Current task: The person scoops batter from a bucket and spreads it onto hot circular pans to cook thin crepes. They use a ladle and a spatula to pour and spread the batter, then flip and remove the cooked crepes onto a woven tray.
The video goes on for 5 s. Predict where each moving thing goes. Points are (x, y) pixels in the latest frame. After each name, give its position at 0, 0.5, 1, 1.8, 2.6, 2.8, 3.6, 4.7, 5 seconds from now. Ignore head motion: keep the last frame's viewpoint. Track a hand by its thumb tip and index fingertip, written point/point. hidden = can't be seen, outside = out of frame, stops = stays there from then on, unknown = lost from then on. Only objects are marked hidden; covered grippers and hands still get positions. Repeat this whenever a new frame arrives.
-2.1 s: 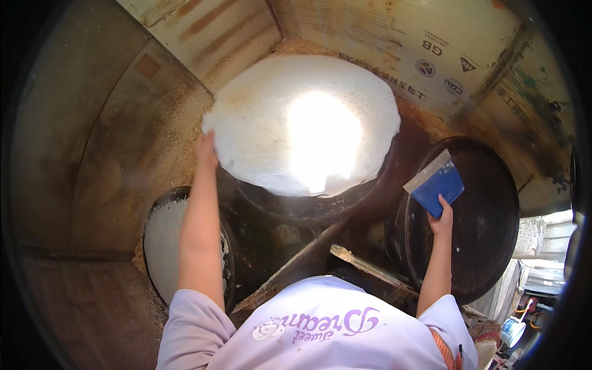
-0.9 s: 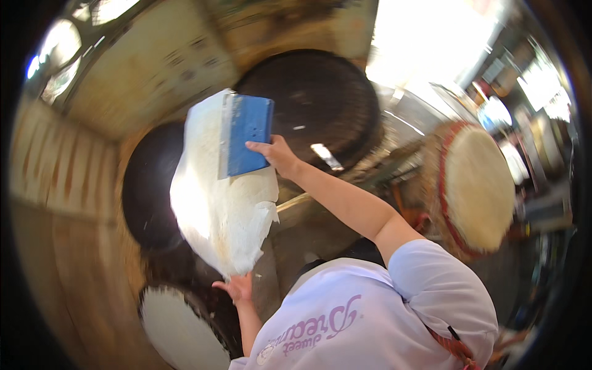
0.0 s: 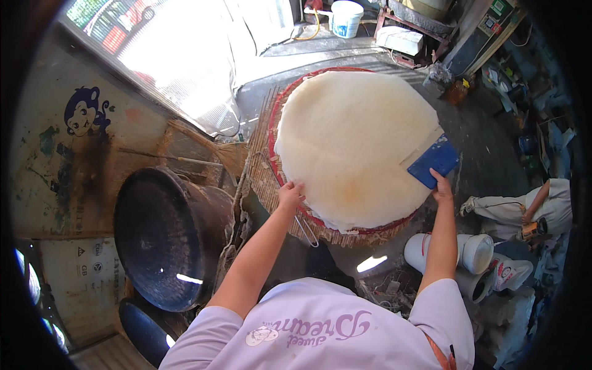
large cooked crepe: (356, 150) (354, 149) (347, 121) stops
blue scraper: (431, 160) (429, 168) (203, 270) (182, 318) hidden hidden hidden hidden hidden
long-handled metal ladle: hidden hidden hidden hidden (400, 360) (400, 360) (414, 346) (446, 321) (459, 263)
long dark spreading spatula: hidden hidden hidden hidden hidden hidden (388, 335) (415, 340) (441, 296)
left hand: (302, 182)/(303, 182) (301, 191)/(293, 187) (251, 286)/(253, 285) (253, 322)/(255, 320) (279, 327)/(285, 324) (306, 339)/(308, 334) (424, 316)/(424, 311) (425, 286)/(418, 288) (432, 249)/(430, 246)
right hand: (431, 169)/(431, 164) (430, 168)/(435, 172) (218, 269)/(206, 275) (184, 313)/(178, 315) (301, 142)/(300, 142) (278, 180)/(276, 177) (384, 328)/(386, 323) (408, 347)/(405, 347) (429, 306)/(427, 308)

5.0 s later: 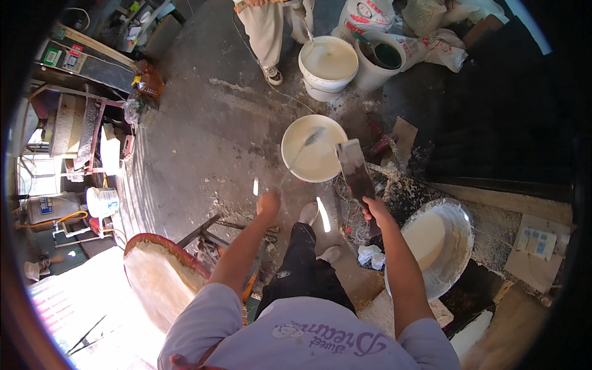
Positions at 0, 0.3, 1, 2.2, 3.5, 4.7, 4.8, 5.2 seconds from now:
long-handled metal ladle: (303, 148) (295, 149) (307, 156) (436, 248) (412, 274) outside outside outside
long dark spreading spatula: (355, 172) (345, 164) (335, 186) (402, 294) (403, 306) outside outside outside
left hand: (279, 193)/(277, 193) (275, 183)/(273, 182) (243, 210)/(244, 209) (395, 255)/(392, 252) (377, 253)/(368, 254) (410, 345)/(406, 337) (391, 367)/(387, 360) outside
right hand: (363, 198)/(365, 203) (353, 186)/(355, 191) (338, 192)/(338, 197) (388, 317)/(399, 310) (383, 324)/(398, 321) outside outside outside

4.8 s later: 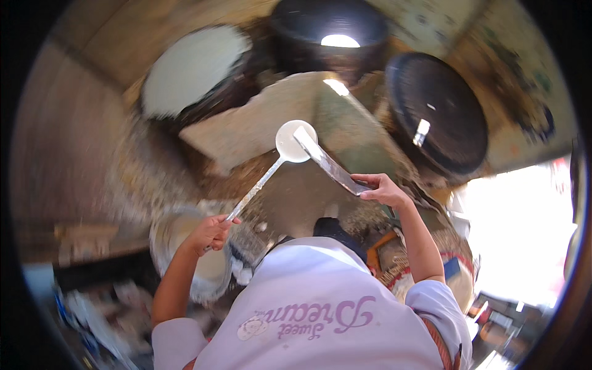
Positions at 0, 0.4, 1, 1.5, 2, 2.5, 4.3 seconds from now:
long-handled metal ladle: (280, 161) (426, 122) (470, 95) (308, 40) hidden hidden hidden
long dark spreading spatula: (326, 162) (449, 180) (425, 163) (424, 149) (424, 147) (452, 158) (480, 156)
left hand: (231, 220)/(238, 224) (390, 143)/(386, 148) (436, 112)/(438, 120) (300, 77)/(308, 85) (209, 191)/(207, 191) (212, 202)/(208, 204) (211, 197)/(206, 197)
right hand: (360, 197)/(353, 178) (443, 200)/(452, 198) (427, 186)/(436, 180) (429, 176)/(437, 169) (432, 169)/(437, 166) (446, 167)/(447, 167) (472, 164)/(473, 166)

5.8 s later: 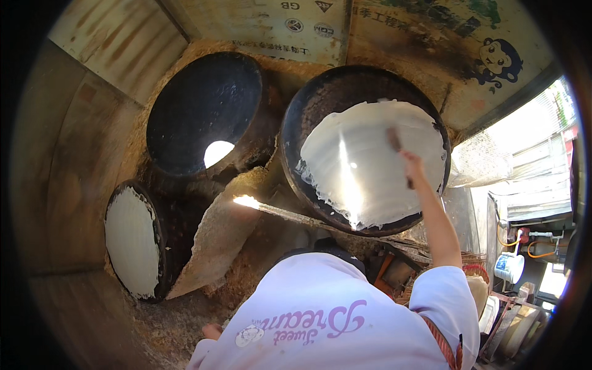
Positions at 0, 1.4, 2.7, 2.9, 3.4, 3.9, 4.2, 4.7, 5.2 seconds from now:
long-handled metal ladle: hidden hidden hidden hidden hidden hidden hidden (249, 361) outside
long dark spreading spatula: (396, 143) (391, 119) (427, 115) (365, 108) (404, 100) (370, 101) (376, 75) (234, 271) (236, 310)
left hand: (214, 327)/(216, 328) (209, 331)/(210, 330) (213, 336)/(215, 336) (212, 336)/(214, 335) (214, 340)/(215, 339) (219, 348)/(219, 347) (223, 356)/(222, 355) outside outside
right hand: (400, 159)/(400, 156) (400, 133)/(400, 135) (421, 121)/(426, 119) (381, 123)/(383, 124) (407, 111)/(411, 109) (380, 112)/(383, 106) (391, 93)/(392, 86) (257, 267)/(230, 260) (242, 308)/(235, 304)

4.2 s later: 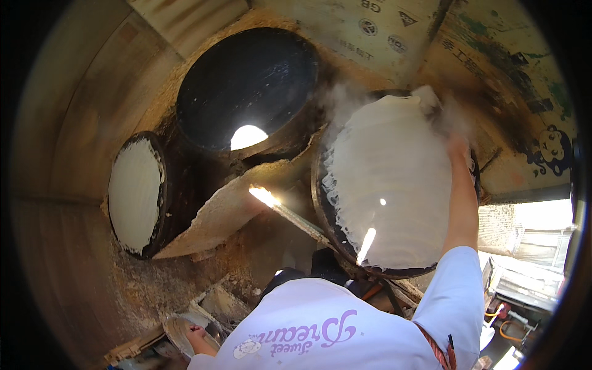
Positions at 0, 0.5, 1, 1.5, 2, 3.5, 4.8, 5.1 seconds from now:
long-handled metal ladle: hidden (217, 340) (209, 351) (211, 343) (198, 327) (217, 349) (210, 350) (210, 350)
long dark spreading spatula: (433, 111) (227, 257) (216, 289) (303, 238) (393, 232) (232, 343) hidden hidden
thin hooked metal rod: hidden hidden hidden hidden hidden hidden (408, 276) (356, 237)
left hand: (189, 329)/(189, 328) (221, 355)/(223, 356) (229, 362)/(231, 362) (218, 340)/(219, 343) (203, 331)/(205, 333) outside unknown
right hand: (441, 136)/(445, 129) (252, 267)/(227, 252) (223, 293)/(218, 287) (307, 281)/(310, 278) (399, 282)/(403, 259) (261, 323)/(261, 315) (380, 297)/(383, 293) (330, 274)/(333, 267)

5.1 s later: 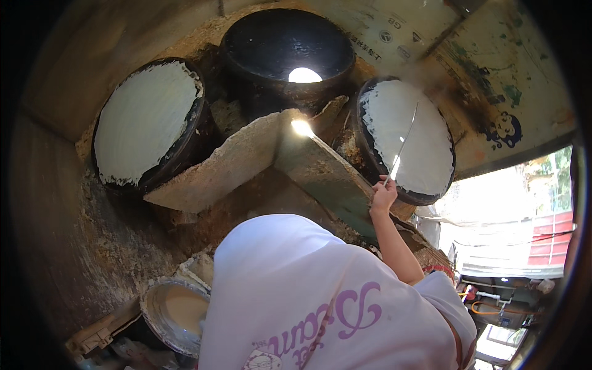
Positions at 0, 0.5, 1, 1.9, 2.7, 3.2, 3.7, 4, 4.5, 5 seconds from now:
thin hooked metal rod: (402, 145) (367, 141) (349, 99) (260, 85) (213, 79) (232, 147) (221, 188) (192, 197) (355, 79) (342, 99)
left hand: outside (181, 335)/(192, 323) (180, 220)/(192, 213) (155, 63)/(154, 75) (195, 134)/(199, 132) (224, 134)/(225, 139) (201, 171)/(200, 179) (172, 187)/(174, 191) (267, 145)/(272, 149) (343, 103)/(346, 111)
right hand: (377, 185)/(381, 178) (344, 177)/(349, 167) (334, 137)/(337, 127) (290, 112)/(294, 116) (225, 93)/(228, 94) (254, 159)/(258, 158) (237, 193)/(234, 187) (213, 191)/(210, 188) (340, 105)/(338, 106) (338, 112)/(335, 116)

